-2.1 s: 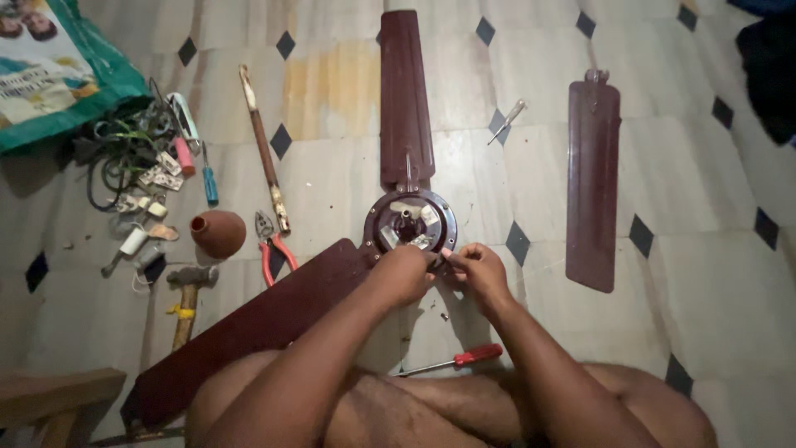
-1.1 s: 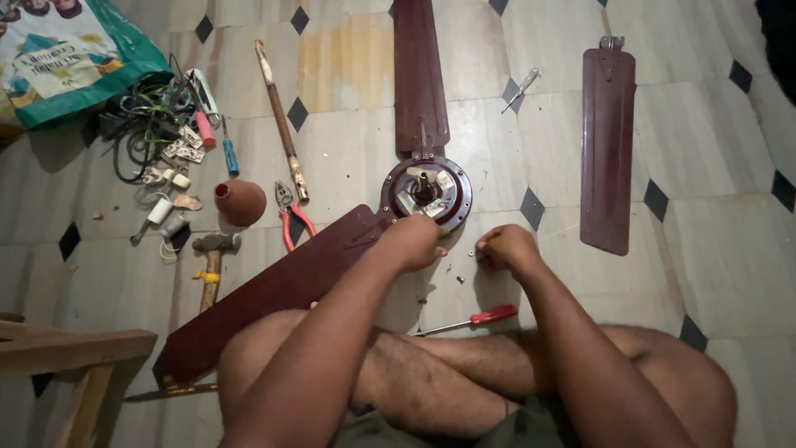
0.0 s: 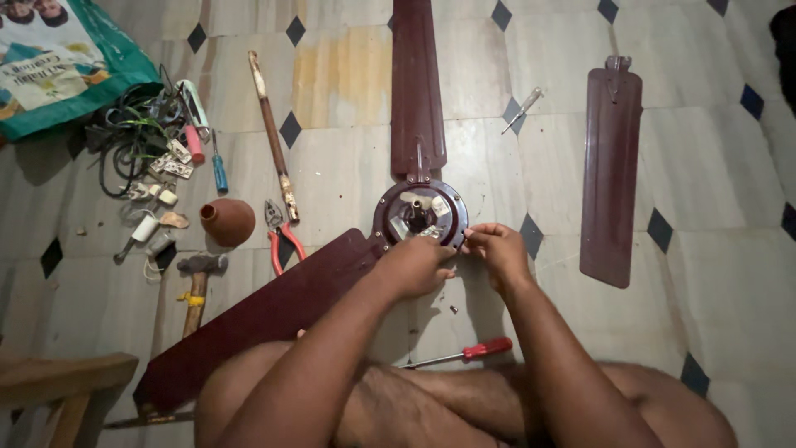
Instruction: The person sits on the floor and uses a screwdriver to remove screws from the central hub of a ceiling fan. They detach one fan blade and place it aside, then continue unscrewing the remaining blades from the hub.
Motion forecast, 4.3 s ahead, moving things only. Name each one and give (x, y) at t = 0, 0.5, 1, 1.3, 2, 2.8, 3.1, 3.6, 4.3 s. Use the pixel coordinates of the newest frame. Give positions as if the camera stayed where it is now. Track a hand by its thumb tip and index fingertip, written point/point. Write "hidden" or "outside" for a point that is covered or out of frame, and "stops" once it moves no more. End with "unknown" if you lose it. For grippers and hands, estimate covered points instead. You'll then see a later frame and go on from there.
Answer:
maroon ceiling fan with two blades: (420, 217) (425, 227) (433, 251) (433, 266) (433, 266) (435, 231) (435, 223) stops
left hand: (452, 276)/(455, 254) (442, 283)/(444, 262) (437, 311)/(436, 291) (430, 330)/(430, 310) (447, 380)/(448, 363) (420, 273)/(391, 254) (436, 262)/(395, 227) (428, 262)/(393, 211) (423, 255)/(396, 202)
right hand: (468, 232)/(470, 230) (494, 254)/(486, 253) (537, 263)/(534, 264) (548, 293)/(542, 283) (588, 322)/(576, 308) (510, 246)/(508, 238) (478, 239)/(485, 215) (465, 244)/(472, 217) (465, 246)/(471, 223)

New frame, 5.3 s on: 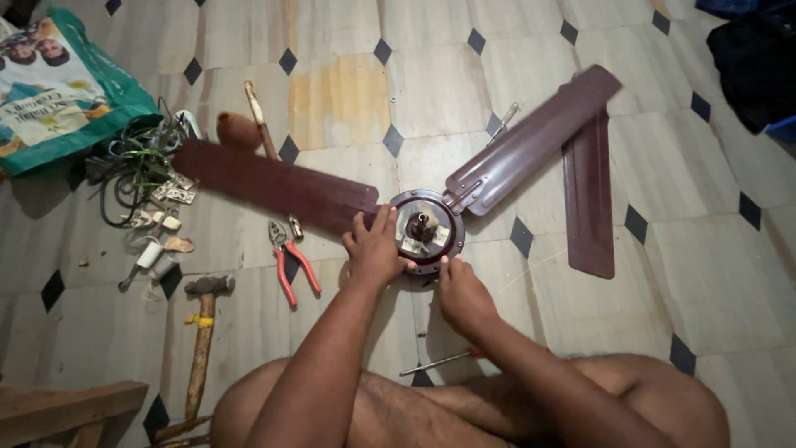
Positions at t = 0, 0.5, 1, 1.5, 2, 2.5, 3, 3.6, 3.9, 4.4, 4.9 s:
red-handled screwdriver: (458, 356) (458, 356) (458, 356) (458, 356) (458, 356) (484, 325) (521, 250) (498, 233) (486, 236) (478, 247) (473, 247)
brown cone-shaped fan canopy: (238, 131) (223, 79) stops
left hand: (413, 268)/(393, 208) (403, 260)/(399, 211) (393, 243)/(401, 214) (392, 242)/(394, 213) (400, 259)/(390, 256) (413, 316)/(404, 290) (425, 282)/(412, 274) (418, 269)/(400, 205) (419, 270)/(411, 208) stops
right hand: (449, 288)/(449, 256) (441, 303)/(436, 271) (476, 276)/(495, 224) (472, 276)/(487, 234) (486, 328)/(482, 313) (499, 317)/(489, 315) (534, 242)/(550, 228) (492, 238)/(508, 205) (479, 245)/(495, 217) (473, 256)/(484, 230) (465, 255)/(474, 232)

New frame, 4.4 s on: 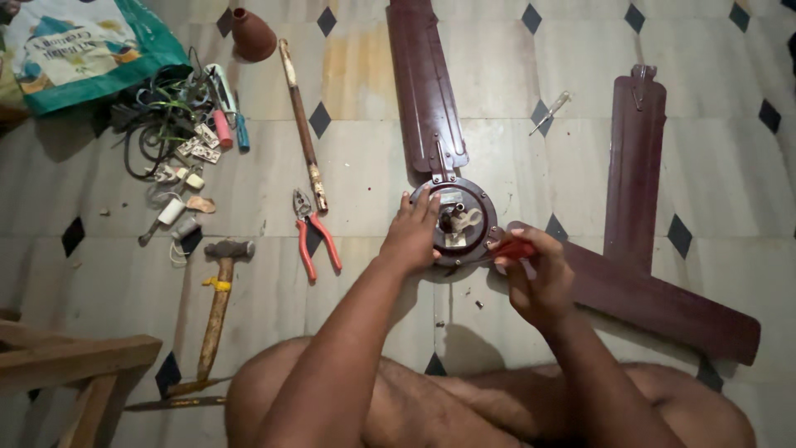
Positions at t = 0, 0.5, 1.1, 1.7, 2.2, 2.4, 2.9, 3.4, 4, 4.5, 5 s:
red-handled screwdriver: (509, 249) (504, 250) (501, 251) (490, 240) (489, 253) (490, 250) hidden hidden hidden hidden hidden
left hand: (436, 257)/(436, 194) (438, 258)/(436, 192) (439, 274)/(435, 194) stops
right hand: (500, 256)/(518, 233) (494, 256)/(508, 234) (506, 250)/(501, 252) (517, 247)/(493, 235) (487, 256)/(468, 243) (485, 247)/(470, 237) (469, 256)/(486, 251) (490, 270)/(468, 253) (493, 260)/(483, 251) (491, 252)/(502, 249) (498, 263)/(482, 244)

